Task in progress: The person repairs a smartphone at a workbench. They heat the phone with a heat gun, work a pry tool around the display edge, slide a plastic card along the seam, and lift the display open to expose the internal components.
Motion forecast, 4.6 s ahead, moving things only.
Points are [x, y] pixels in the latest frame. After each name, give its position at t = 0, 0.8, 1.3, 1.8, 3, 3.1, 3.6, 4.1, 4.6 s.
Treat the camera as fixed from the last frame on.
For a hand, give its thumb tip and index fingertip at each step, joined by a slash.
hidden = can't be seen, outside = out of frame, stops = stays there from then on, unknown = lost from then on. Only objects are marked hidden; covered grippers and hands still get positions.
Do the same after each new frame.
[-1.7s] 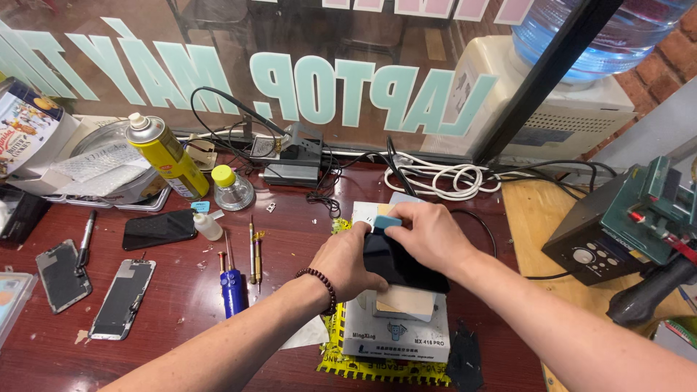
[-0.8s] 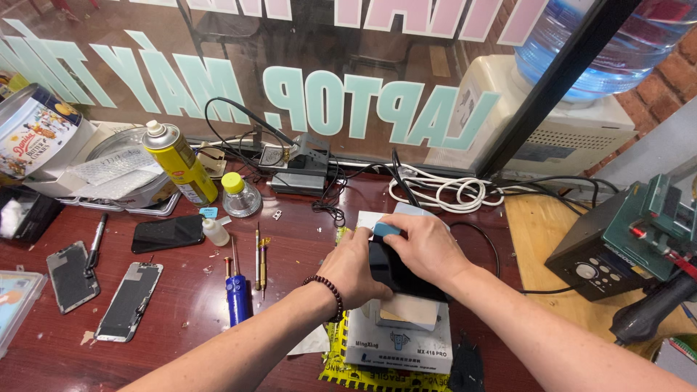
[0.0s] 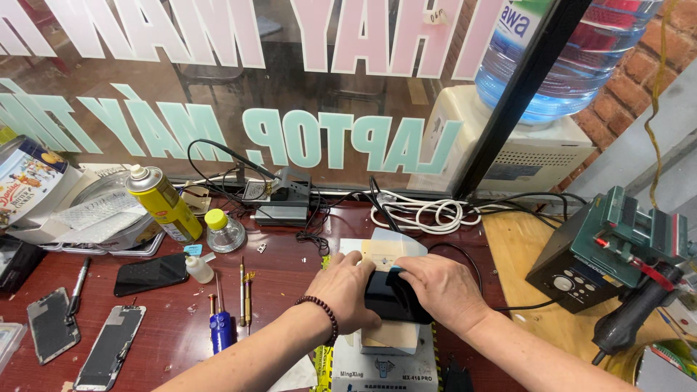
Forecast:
small blue plastic pry card: [396, 270] [412, 270] [415, 259] [414, 268] [414, 263] [415, 260] [414, 260] [421, 266] [419, 264]
left hand: [375, 324]/[368, 279] [383, 325]/[381, 279] [384, 325]/[382, 276] [385, 325]/[382, 275] [383, 328]/[377, 276] [384, 328]/[377, 276] [384, 328]/[376, 277] [379, 312]/[372, 276] [374, 294]/[367, 273]
right hand: [403, 276]/[401, 264] [420, 276]/[415, 265] [418, 261]/[409, 260] [421, 273]/[415, 261] [416, 269]/[414, 251] stops

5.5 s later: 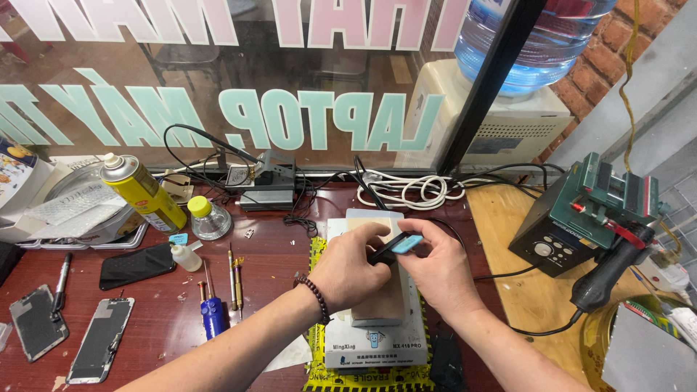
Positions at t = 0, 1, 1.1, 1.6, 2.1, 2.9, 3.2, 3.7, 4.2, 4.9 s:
black smartphone: [383, 250] [373, 273] [373, 272] [408, 248] [365, 271] [370, 274] [368, 274] [368, 274] [374, 278] [371, 291]
small blue plastic pry card: [407, 244] [412, 232] [413, 232] [411, 231] [334, 191] [257, 265] stops
left hand: [385, 263]/[388, 229] [408, 234]/[400, 246] [409, 237]/[398, 247] [406, 231]/[397, 245] [321, 181]/[321, 202] [354, 247]/[361, 248] [377, 261]/[379, 264] [381, 266]/[382, 263] [388, 276]/[392, 260] [391, 300]/[382, 247]
right hand: [396, 250]/[400, 226] [384, 247]/[401, 233] [382, 248]/[396, 233] [388, 245]/[401, 238] [383, 251]/[401, 234] [390, 252]/[411, 238] [394, 251]/[404, 237] [412, 248]/[408, 237] [419, 249]/[410, 244] [423, 257]/[412, 251]

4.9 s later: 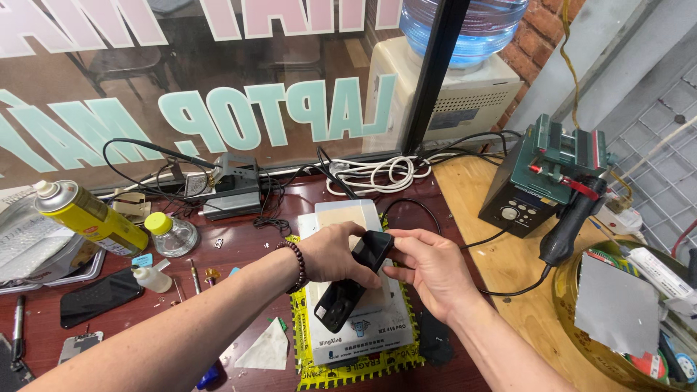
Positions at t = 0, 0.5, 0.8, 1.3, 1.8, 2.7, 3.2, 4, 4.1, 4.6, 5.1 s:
black smartphone: [354, 281] [353, 224] [357, 223] [363, 225] [366, 226] [368, 227] [368, 218] [352, 242] [351, 247] stops
left hand: [374, 287]/[360, 236] [366, 252]/[357, 199] [365, 260]/[359, 200] [367, 266]/[364, 191] [368, 268]/[368, 194] [371, 269]/[371, 196] [351, 238]/[372, 182] [344, 206]/[320, 191] [355, 223]/[336, 200] [353, 231]/[338, 200] [348, 222]/[340, 199]
right hand: [400, 239]/[389, 235] [376, 206]/[369, 200] [379, 212]/[378, 211] [380, 206]/[382, 205] [381, 201]/[374, 191] [379, 193]/[373, 191] [382, 193]/[375, 187] [383, 264]/[380, 252] [383, 274]/[379, 264] [378, 275]/[377, 277] [370, 261]/[371, 261]

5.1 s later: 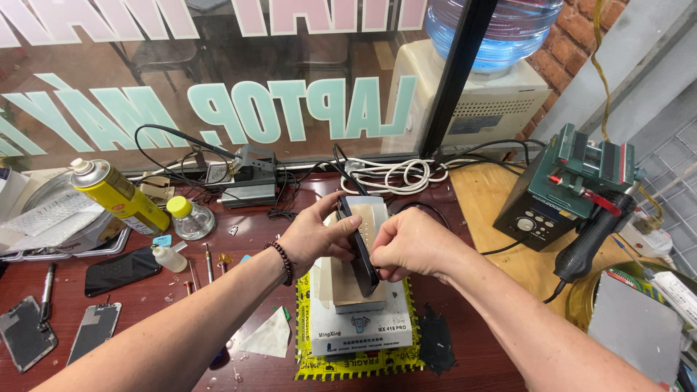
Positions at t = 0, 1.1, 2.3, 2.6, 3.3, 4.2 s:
black smartphone: [358, 248] [360, 248] [362, 250] [362, 251] [361, 252] [340, 246]
left hand: [357, 219]/[352, 197] [358, 218]/[352, 196] [361, 235]/[349, 197] [363, 239]/[352, 196] [363, 239]/[354, 200] [336, 241]/[345, 219]
right hand: [375, 260]/[376, 260] [373, 253]/[374, 251] [358, 219]/[361, 216] [358, 214]/[359, 212] [354, 206]/[357, 205] [334, 276]/[340, 243]

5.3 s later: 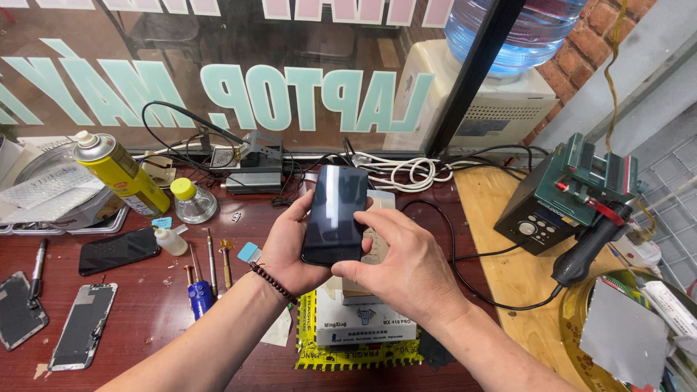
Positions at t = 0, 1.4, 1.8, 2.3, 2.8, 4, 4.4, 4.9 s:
black smartphone: [335, 216] [345, 227] [358, 232] [355, 235] [355, 236] [356, 235] [356, 233] [357, 221]
left hand: [315, 189]/[358, 196] [323, 193]/[366, 211] [333, 200]/[377, 211] [332, 202]/[381, 218] [332, 202]/[381, 218] [331, 202]/[382, 219] [331, 202]/[382, 218] [336, 191]/[381, 207]
right hand: [341, 273]/[358, 215] [371, 235]/[373, 210] [385, 232]/[381, 215] [383, 234]/[378, 220] [382, 234]/[377, 219] [384, 233]/[376, 220] [383, 233]/[378, 219] [381, 223]/[379, 207]

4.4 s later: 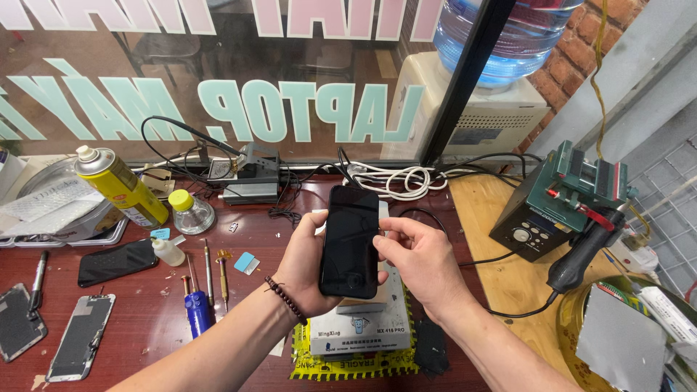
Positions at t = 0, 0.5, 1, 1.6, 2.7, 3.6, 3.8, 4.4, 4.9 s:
black smartphone: [351, 242] [351, 230] [364, 226] [307, 229] [261, 247] [361, 250] [357, 257] [361, 254] [363, 253]
small blue plastic pry card: [246, 262] [246, 262] [246, 262] hidden [296, 200] [380, 215] [383, 217] [379, 219] [377, 210]
left hand: [326, 212]/[376, 226] [331, 200]/[375, 215] [349, 200]/[378, 214] [299, 216]/[311, 216] [258, 248]/[258, 227] [375, 282]/[342, 235] [367, 312]/[327, 268] [372, 299]/[337, 260] [372, 298]/[338, 263]
right hand: [377, 241]/[372, 227] [375, 232]/[373, 216] [342, 246]/[380, 206] [344, 220]/[350, 203] [307, 212]/[309, 203] [382, 218]/[386, 210] [386, 219]/[389, 210] [382, 223]/[387, 218] [380, 215]/[386, 210]

